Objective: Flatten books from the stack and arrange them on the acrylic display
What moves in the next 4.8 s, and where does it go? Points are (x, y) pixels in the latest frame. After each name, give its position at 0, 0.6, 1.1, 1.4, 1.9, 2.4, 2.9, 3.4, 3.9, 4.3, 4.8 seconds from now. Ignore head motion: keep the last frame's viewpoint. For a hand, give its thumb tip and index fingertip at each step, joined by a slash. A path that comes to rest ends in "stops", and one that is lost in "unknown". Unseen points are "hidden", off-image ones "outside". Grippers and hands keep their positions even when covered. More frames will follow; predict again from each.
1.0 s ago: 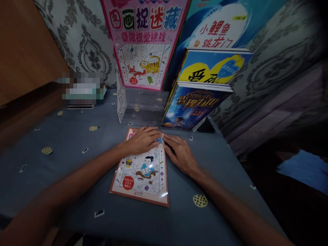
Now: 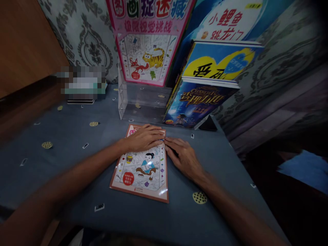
left hand: (162, 143)/(166, 138) (161, 147)/(166, 139) (163, 149)/(167, 140) (163, 149)/(167, 143) (165, 147)/(167, 144) (166, 151)/(165, 149) (163, 152)/(168, 148) (163, 153)/(168, 148) (164, 157)/(167, 151) (164, 157)/(167, 155) (166, 161)/(166, 157)
right hand: (166, 147)/(159, 142) (167, 147)/(159, 144) (167, 147)/(159, 144) (167, 147)/(161, 148) (167, 147)/(162, 149) (167, 147)/(163, 150) (167, 155)/(161, 149) (168, 154)/(161, 151) (168, 156)/(160, 152) (167, 159)/(164, 162) (167, 162)/(163, 161)

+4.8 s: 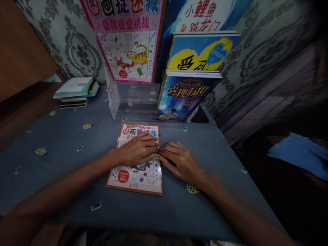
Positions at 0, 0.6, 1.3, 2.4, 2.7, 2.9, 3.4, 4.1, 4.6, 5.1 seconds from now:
left hand: (158, 156)/(159, 152) (155, 167)/(161, 157) (156, 169)/(159, 162) (158, 175)/(159, 170) (158, 176)/(161, 171) (158, 180)/(160, 174) (158, 188)/(161, 180) (161, 207)/(162, 191) (155, 215)/(156, 195) (123, 210)/(129, 195)
right hand: (159, 156)/(156, 156) (163, 167)/(154, 164) (162, 170)/(156, 170) (162, 176)/(159, 180) (163, 183)/(159, 184) (164, 186)/(160, 188) (164, 193)/(160, 196) (165, 208)/(160, 208) (162, 212)/(156, 212) (160, 210)/(153, 211)

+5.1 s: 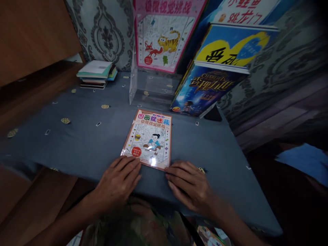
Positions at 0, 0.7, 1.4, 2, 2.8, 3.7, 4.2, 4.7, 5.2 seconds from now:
orange-bordered picture puzzle book: (149, 139) (149, 139) (149, 139) (150, 142) (150, 133) (156, 112) (145, 95) (147, 74) (159, 31)
left hand: (138, 175)/(143, 165) (122, 168)/(128, 161) (123, 163)/(128, 162) (138, 132)/(140, 122) (141, 112)/(141, 109) (130, 102)/(138, 97) (125, 76)/(127, 88) (121, 50)/(116, 57) outside/(124, 4)
right hand: (171, 180)/(164, 180) (128, 184)/(122, 158) (137, 125)/(134, 116) (158, 127)/(158, 119) (166, 122)/(169, 110) (175, 115)/(169, 108) (169, 98)/(163, 94) (177, 82)/(175, 56) (192, 46)/(195, 8)

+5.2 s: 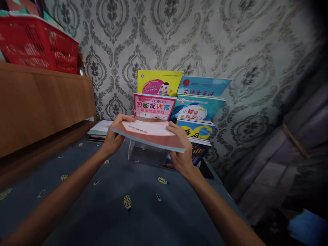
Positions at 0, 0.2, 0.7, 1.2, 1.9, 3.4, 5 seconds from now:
orange-bordered picture puzzle book: (149, 133) (153, 120) (155, 111) (153, 114) stops
left hand: (132, 125)/(132, 122) (134, 113)/(135, 114) (139, 109)/(140, 104) (137, 109)/(138, 107) (137, 110)/(139, 110) (138, 110)/(141, 103) (137, 111)/(138, 105)
right hand: (167, 139)/(164, 128) (172, 127)/(166, 122) (170, 117)/(168, 115) (169, 116)/(167, 106) (166, 121)/(164, 110) (159, 124)/(159, 116) (156, 142)/(153, 134)

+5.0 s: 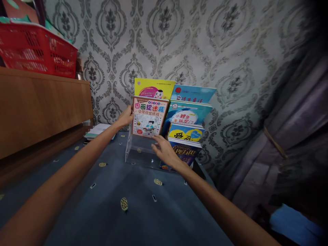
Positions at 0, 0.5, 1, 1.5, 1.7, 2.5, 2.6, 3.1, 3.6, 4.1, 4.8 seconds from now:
thin white booklet: (99, 129) (99, 129) (99, 129) (99, 129) (99, 129) (102, 130) (102, 130) (102, 131) (101, 138) (107, 157) (106, 162)
left hand: (134, 115)/(135, 110) (134, 115)/(135, 111) (134, 117)/(135, 112) (112, 145)/(116, 142) (103, 140)/(104, 136) (100, 139)/(102, 138) (100, 139)/(102, 138) (100, 138)/(103, 138) (103, 147)/(106, 147) (115, 160)/(111, 162) (105, 153)/(105, 152)
right hand: (152, 144)/(149, 137) (144, 165)/(141, 157) (138, 177)/(134, 168) (140, 184)/(135, 177) (140, 184)/(136, 178) (140, 185)/(135, 179) (140, 185)/(135, 179) (140, 185)/(135, 179) (140, 185)/(135, 179) stops

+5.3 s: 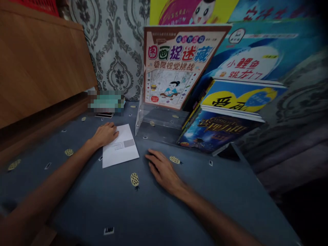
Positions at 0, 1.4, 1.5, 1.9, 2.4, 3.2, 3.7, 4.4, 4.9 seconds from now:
thin white booklet: (119, 145) (140, 182) (142, 181) (142, 180) (142, 181) (142, 180) (143, 178) (149, 170) (150, 165)
left hand: (118, 132)/(114, 132) (151, 162)/(147, 153) (152, 160)/(148, 151) (148, 159)/(149, 154) (148, 159)/(145, 151) (148, 159)/(153, 154) (156, 176)/(165, 173) (158, 173)/(165, 163) (160, 168)/(167, 160)
right hand: (150, 163)/(143, 156) (152, 162)/(145, 160) (153, 161)/(146, 158) (153, 161)/(147, 154) (155, 161)/(151, 155) (164, 154)/(157, 151) (164, 155)/(156, 152) (167, 154)/(158, 149) (169, 153)/(161, 148)

